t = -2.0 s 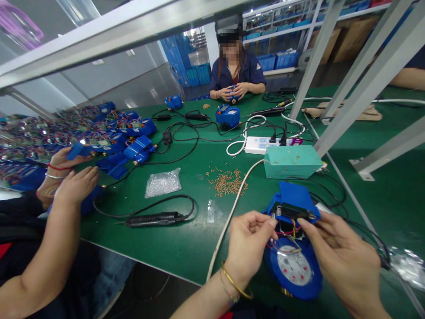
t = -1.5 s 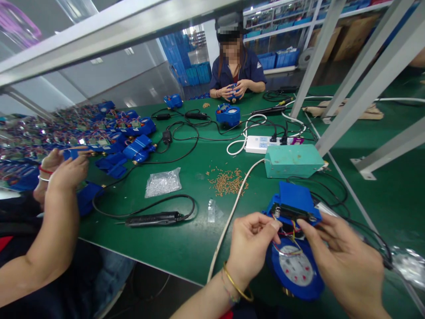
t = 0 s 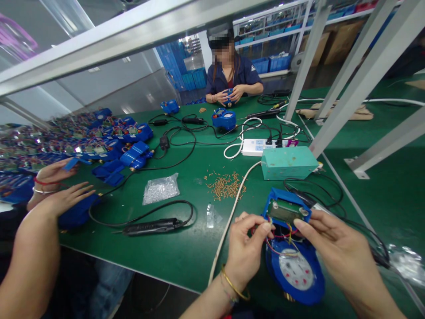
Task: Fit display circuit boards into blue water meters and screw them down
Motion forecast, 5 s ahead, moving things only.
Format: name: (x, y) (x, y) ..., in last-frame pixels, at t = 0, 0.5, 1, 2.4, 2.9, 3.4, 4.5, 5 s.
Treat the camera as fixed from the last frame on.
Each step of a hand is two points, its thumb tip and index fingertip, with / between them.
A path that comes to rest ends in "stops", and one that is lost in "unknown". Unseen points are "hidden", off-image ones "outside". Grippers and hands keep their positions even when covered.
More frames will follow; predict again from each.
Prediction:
green LCD display circuit board: (286, 213) (285, 213) (284, 212) (287, 211) (289, 211) (289, 213) (283, 209) (280, 205)
blue water meter with white dial: (293, 256) (293, 256) (293, 256) (295, 256) (296, 256) (296, 257) (293, 255) (279, 225)
left hand: (270, 223)/(275, 238) (265, 221)/(270, 235) (263, 224)/(268, 237) (280, 223)/(275, 231) (281, 224)/(273, 233) (281, 226)/(271, 235) (283, 228)/(277, 193) (262, 211)/(273, 190)
right hand: (294, 223)/(298, 216) (292, 221)/(293, 215) (292, 220)/(295, 215) (298, 218)/(296, 212) (297, 217)/(294, 213) (299, 218)/(295, 213) (309, 235)/(299, 233) (283, 226)/(279, 231)

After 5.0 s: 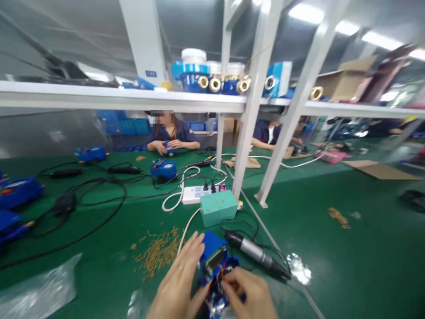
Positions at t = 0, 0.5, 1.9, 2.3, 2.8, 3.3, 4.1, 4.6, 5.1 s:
green LCD display circuit board: (215, 260) (207, 260) (208, 265) (208, 268) (208, 270) (205, 264) stops
blue water meter with white dial: (219, 285) (211, 276) outside outside outside outside outside outside outside
left hand: (203, 274)/(207, 246) (197, 272)/(195, 248) (212, 285)/(195, 258) (207, 290)/(194, 262) (206, 294)/(199, 261) (205, 286)/(195, 256) (210, 289)/(196, 254) stops
right hand: (225, 284)/(223, 294) (212, 281)/(217, 282) (224, 275)/(226, 275) (218, 279)/(220, 292) (217, 288)/(225, 294) (222, 275)/(225, 274) (215, 285)/(223, 294) (218, 288)/(224, 291) (215, 278)/(224, 291)

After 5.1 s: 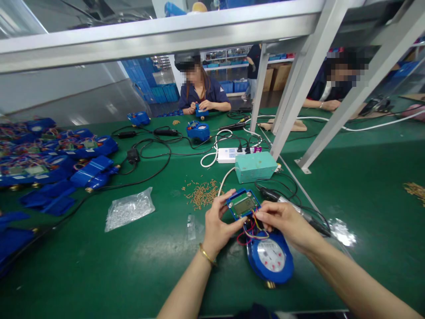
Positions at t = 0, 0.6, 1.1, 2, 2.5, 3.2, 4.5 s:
green LCD display circuit board: (243, 206) (244, 205) (250, 206) (263, 214) (262, 211) (258, 211) (255, 209)
left hand: (246, 219)/(234, 196) (248, 219)/(235, 197) (254, 219)/(241, 197) (267, 232)/(254, 201) (264, 228)/(253, 200) (262, 227)/(250, 201) (255, 223)/(246, 199)
right hand: (254, 214)/(260, 224) (262, 212)/(260, 214) (264, 205)/(255, 203) (298, 209)/(298, 208) (275, 224)/(270, 234) (272, 224)/(269, 228) (260, 221)/(265, 230)

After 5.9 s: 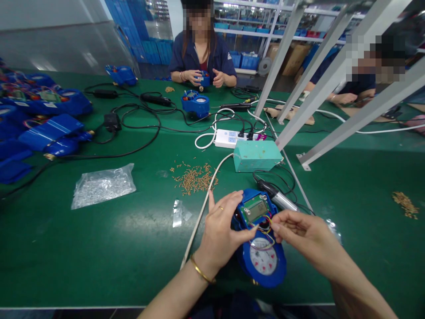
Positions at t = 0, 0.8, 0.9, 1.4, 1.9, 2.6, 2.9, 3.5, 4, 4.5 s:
right hand: (270, 225)/(269, 231) (270, 228)/(272, 241) (269, 229)/(268, 235) (271, 226)/(267, 231) (269, 223)/(263, 224) (270, 226)/(265, 227) (269, 226)/(267, 230) (268, 223)/(265, 231) (272, 224)/(270, 223) (270, 222)/(270, 223)

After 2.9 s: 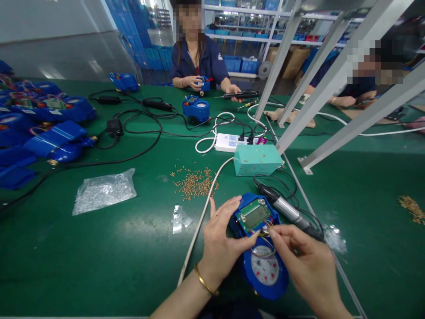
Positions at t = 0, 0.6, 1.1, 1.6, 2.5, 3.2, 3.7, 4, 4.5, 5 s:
right hand: (271, 234)/(269, 237) (269, 231)/(266, 239) (273, 232)/(272, 230) (271, 229)/(271, 230) (270, 225)/(265, 229) (267, 224)/(264, 232) (267, 229)/(265, 232) (268, 230)/(266, 232) (269, 228)/(266, 234) (265, 227)/(263, 232)

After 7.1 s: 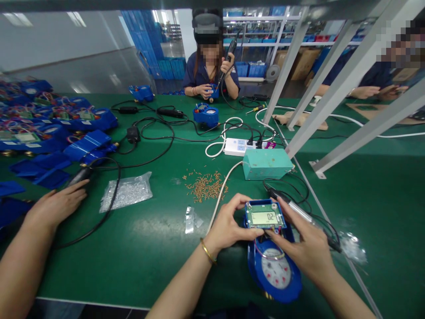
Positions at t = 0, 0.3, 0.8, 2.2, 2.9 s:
left hand: (263, 234)/(255, 206) (269, 238)/(264, 199) (283, 240)/(265, 206) (272, 218)/(259, 203) (275, 220)/(260, 203)
right hand: (270, 225)/(278, 197) (271, 225)/(274, 195) (272, 226)/(274, 198) (290, 236)/(277, 225) (283, 231)/(274, 242)

